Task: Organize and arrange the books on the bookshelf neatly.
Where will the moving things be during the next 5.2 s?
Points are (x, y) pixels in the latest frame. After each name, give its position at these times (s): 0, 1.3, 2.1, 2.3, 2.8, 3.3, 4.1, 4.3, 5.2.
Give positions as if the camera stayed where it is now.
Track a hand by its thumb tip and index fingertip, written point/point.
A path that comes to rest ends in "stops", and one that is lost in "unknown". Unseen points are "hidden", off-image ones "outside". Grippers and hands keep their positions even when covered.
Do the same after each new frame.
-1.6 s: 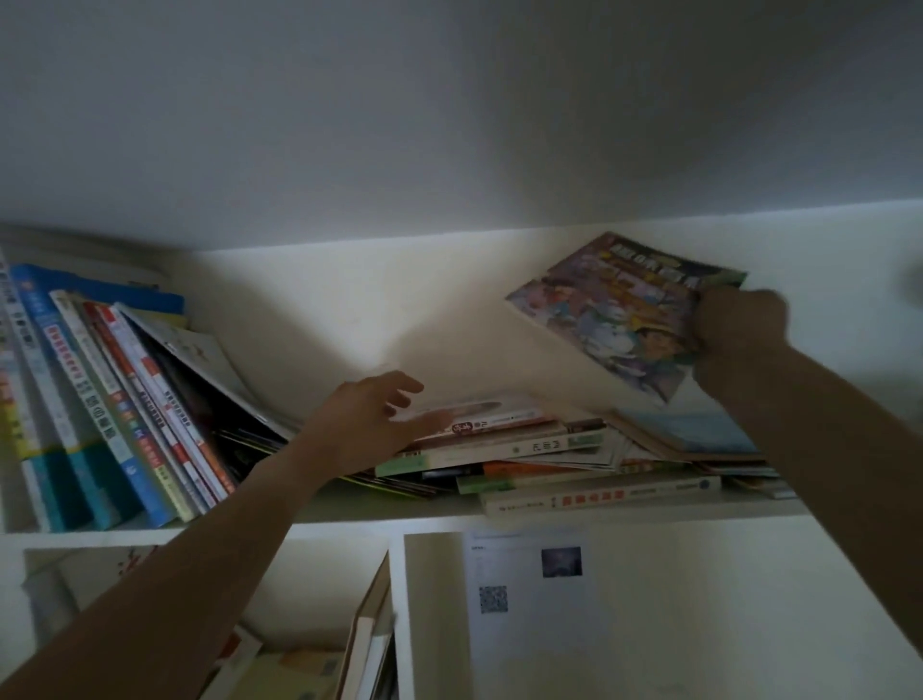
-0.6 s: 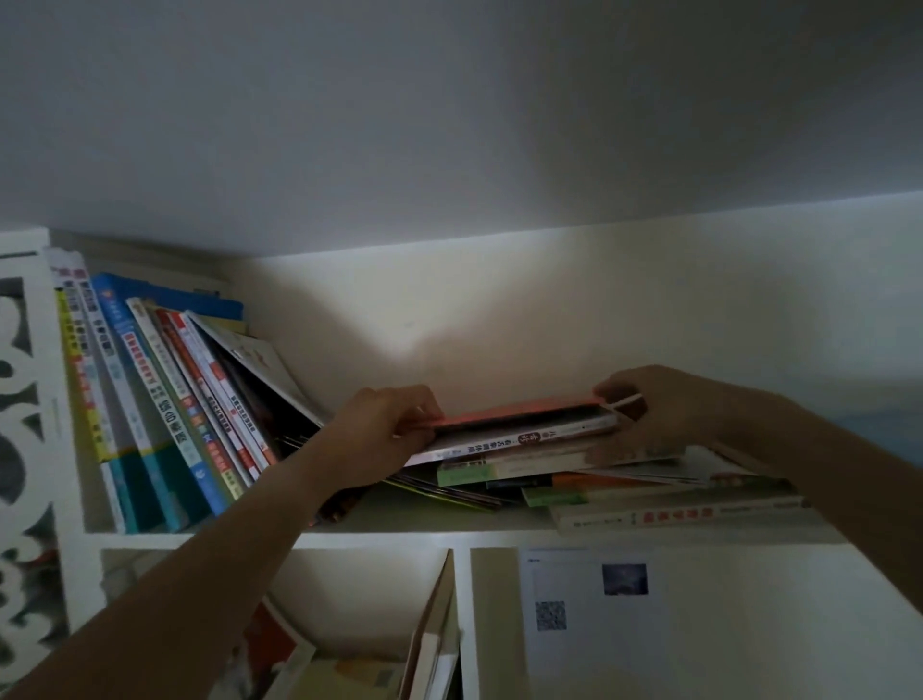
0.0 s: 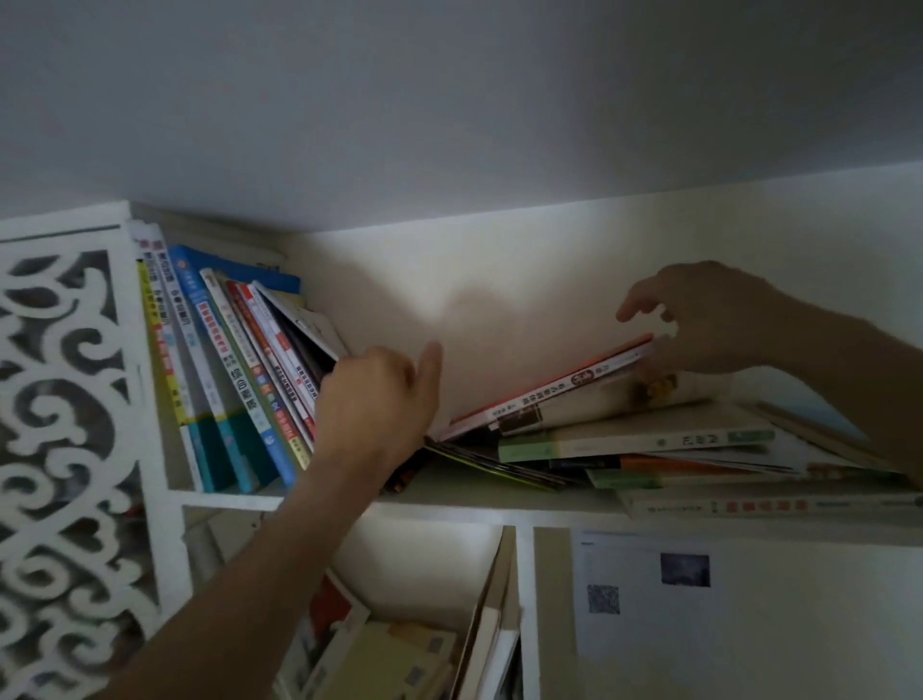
purple cartoon book with red back: (548, 382) (574, 401) stops
white-spined book with red label: (548, 393) (606, 410) (606, 410) (606, 410) (606, 410) (606, 410) (606, 410) (606, 410) hidden
white magazine with red title: (310, 329) (345, 330) (363, 351) (428, 392) (391, 377) (357, 363) (288, 358) (280, 344) (251, 317)
bunch of thin dark and green magazines: (490, 462) (415, 430) (481, 334) (479, 337) (429, 412) (391, 365) (316, 370) (305, 362) (282, 366)
row of colorful textbooks: (231, 368) (231, 368) (231, 368) (231, 368) (242, 373) (242, 366) (206, 345) (208, 345) (187, 335)
left hand: (441, 339)/(413, 403) (294, 301)/(279, 288) (320, 353)/(283, 321) (462, 401)/(399, 360) (400, 435)/(328, 398) (353, 398)/(331, 394) (282, 375)/(213, 331) (282, 362)/(226, 322) (259, 393)/(250, 337)
right hand: (630, 372)/(614, 313) (492, 467)/(476, 435) (515, 391)/(526, 379) (510, 400)/(525, 382) (445, 427)/(485, 420) (423, 430)/(434, 419) (290, 459)/(340, 377) (289, 441)/(319, 366) (255, 452)/(276, 358)

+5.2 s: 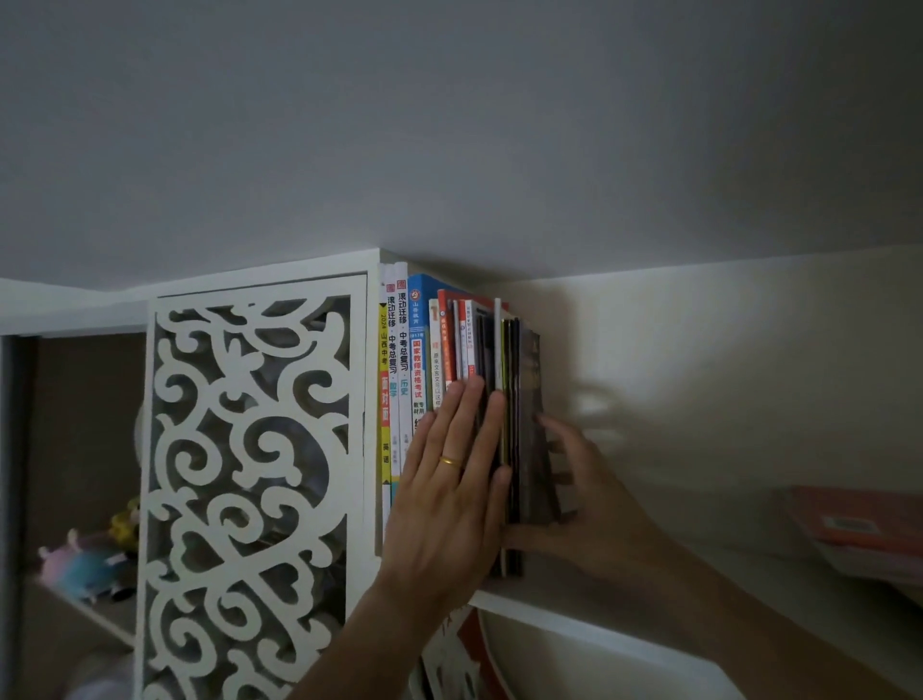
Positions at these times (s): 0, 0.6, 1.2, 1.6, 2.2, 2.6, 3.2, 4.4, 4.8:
white magazine with red title: (499, 375) (542, 388) (544, 391) (545, 396) (517, 394) (493, 392) (482, 419) (467, 322) (468, 391)
bunch of thin dark and green magazines: (519, 433) (563, 401) (570, 411) (570, 410) (529, 428) (522, 405) (497, 434) (485, 399) (488, 431)
magazine with orange lion cover: hidden (503, 375) (502, 390) (511, 388) (446, 452) (550, 395) (523, 425) (515, 402) (517, 431)
row of colorful textbooks: (428, 390) (428, 402) (428, 417) (428, 417) (428, 417) (428, 417) (431, 403) (428, 390) (426, 395)
left hand: (498, 465)/(490, 397) (510, 463)/(482, 394) (524, 465)/(489, 409) (514, 461)/(505, 450) (366, 534)/(371, 465) (604, 488)/(542, 416) (453, 474)/(385, 433) (504, 423)/(480, 355) (501, 477)/(473, 397)
right hand: (493, 539)/(515, 423) (533, 471)/(558, 417) (529, 490)/(559, 420) (526, 500)/(563, 415) (541, 464)/(521, 482) (527, 445)/(546, 419) (481, 583)/(515, 402) (469, 520)/(518, 401) (473, 565)/(516, 419)

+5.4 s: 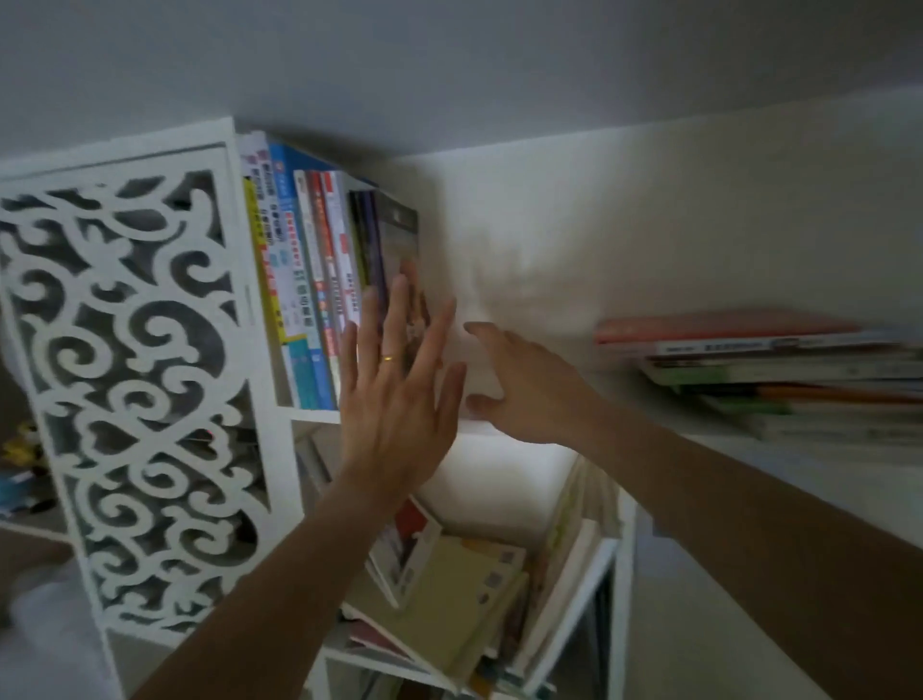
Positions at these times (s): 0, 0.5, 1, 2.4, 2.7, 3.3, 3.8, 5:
purple cartoon book with red back: (728, 325) (728, 325) (657, 291) (360, 242) stops
white-spined book with red label: (750, 345) (750, 345) (653, 300) (375, 240) (367, 239) stops
cream and green paperback: (772, 371) (772, 371) (685, 310) (406, 279) (410, 271) (415, 282) (431, 285) (427, 275)
cream and brown paperback: hidden (787, 358) (680, 302) (381, 229) (389, 242) (398, 248) (410, 265) (407, 268)
picture booklet with monkey cover: hidden hidden hidden (475, 318) (448, 322) (452, 322) (455, 306) (467, 288)
left hand: (457, 365)/(441, 302) (731, 390)/(695, 303) (628, 372)/(602, 333) (415, 319)/(395, 269) (428, 365)/(421, 295) (428, 380)/(417, 313) (437, 384)/(430, 315) (421, 322)/(387, 267)
right hand: (467, 396)/(463, 321) (869, 402)/(836, 284) (761, 288)/(724, 257) (474, 327)/(459, 308) (429, 347)/(447, 312) (441, 355)/(454, 332) (444, 353)/(449, 273) (434, 341)/(444, 314)

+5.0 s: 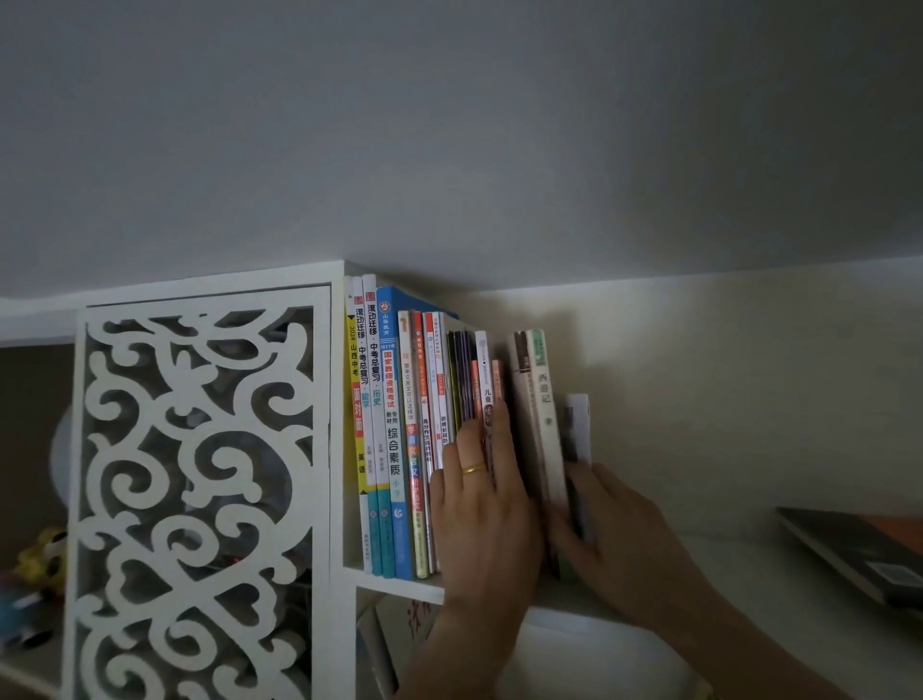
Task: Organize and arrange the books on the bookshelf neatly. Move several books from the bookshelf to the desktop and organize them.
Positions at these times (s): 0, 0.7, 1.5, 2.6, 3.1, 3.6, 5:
cream and green paperback: (548, 433) (564, 432) hidden (527, 455) (527, 455) (527, 455) hidden
cream and brown paperback: (529, 426) (540, 428) hidden (512, 442) (512, 442) (512, 442) hidden
pink book with girl on cover: (499, 397) (504, 417) (568, 419) (547, 439) (552, 480) (552, 480) hidden
picture booklet with goddess cover: hidden hidden hidden (488, 488) (465, 622) outside hidden
picture booklet with monkey cover: (578, 440) (587, 434) (632, 411) (571, 442) (608, 450) outside hidden
left hand: (519, 475)/(487, 412) (512, 494)/(497, 473) (549, 455)/(519, 417) (464, 499)/(435, 470) (436, 650)/(389, 598) outside/(493, 689) unknown
right hand: (545, 506)/(545, 465) (538, 523)/(556, 452) (621, 471)/(598, 447) (547, 504)/(548, 485) (623, 513)/(603, 462) outside unknown

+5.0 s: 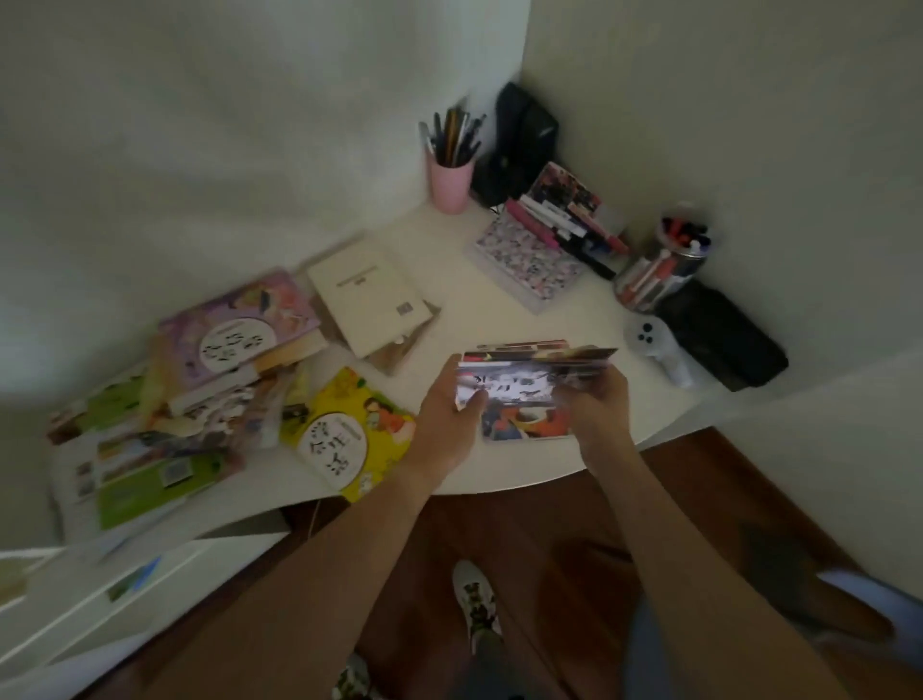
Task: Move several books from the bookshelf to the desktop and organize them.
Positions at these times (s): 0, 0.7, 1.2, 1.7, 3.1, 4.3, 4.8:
picture booklet with monkey cover: (526, 380) (543, 378) (628, 430) (623, 433) (623, 441) (596, 381) (544, 386)
picture booklet with red carp cover: (525, 419) (528, 398) (529, 387) (524, 404) (549, 430) (536, 382) (492, 381)
picture booklet with orange cover: hidden hidden hidden hidden (503, 398) (461, 367) (465, 353)
picture booklet with white mouse cover: hidden hidden hidden hidden (498, 444) (501, 396) (486, 410)
left hand: (478, 391)/(464, 369) (512, 402)/(497, 386) (493, 376)/(482, 335) (492, 427)/(459, 402) (488, 402)/(481, 399) (464, 353)/(436, 361) (497, 383)/(485, 368)
right hand: (556, 402)/(550, 368) (575, 389)/(589, 370) (651, 447)/(668, 442) (636, 454)/(652, 450) (645, 459)/(648, 443) (610, 390)/(631, 384) (559, 397)/(578, 390)

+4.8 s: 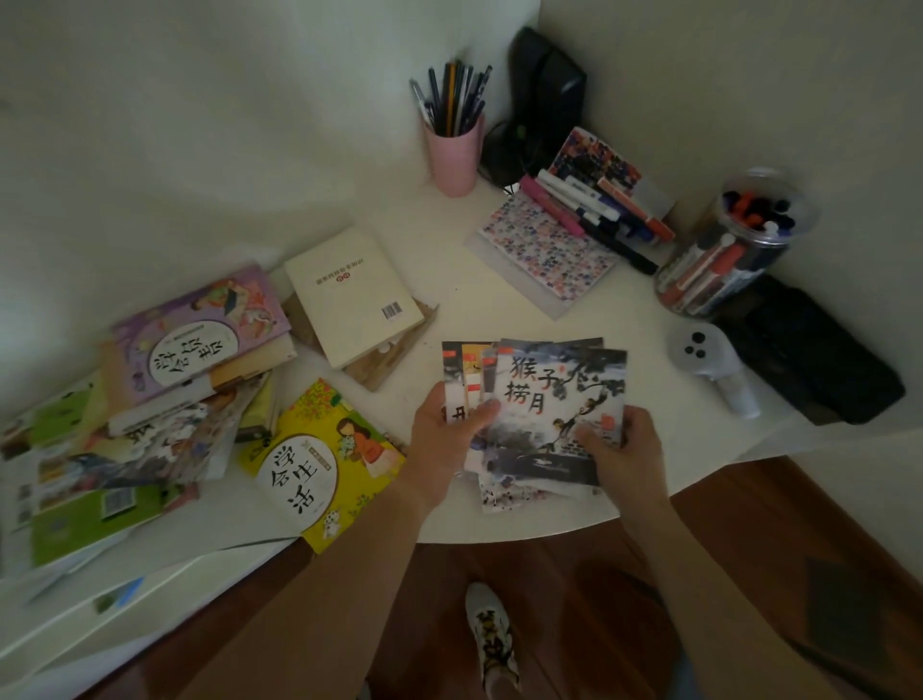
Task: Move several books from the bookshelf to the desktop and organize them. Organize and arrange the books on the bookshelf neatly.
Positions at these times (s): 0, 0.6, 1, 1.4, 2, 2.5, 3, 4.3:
picture booklet with monkey cover: (558, 413) (551, 405) (542, 420) (528, 410) (524, 427) hidden hidden hidden
left hand: (496, 407)/(484, 387) (513, 425)/(506, 385) (516, 440)/(504, 397) (493, 429)/(482, 408) (459, 434)/(439, 412) unknown
right hand: (578, 427)/(603, 417) (580, 421)/(594, 380) (576, 442)/(580, 394) (558, 434)/(575, 403) (535, 429)/(565, 393) unknown

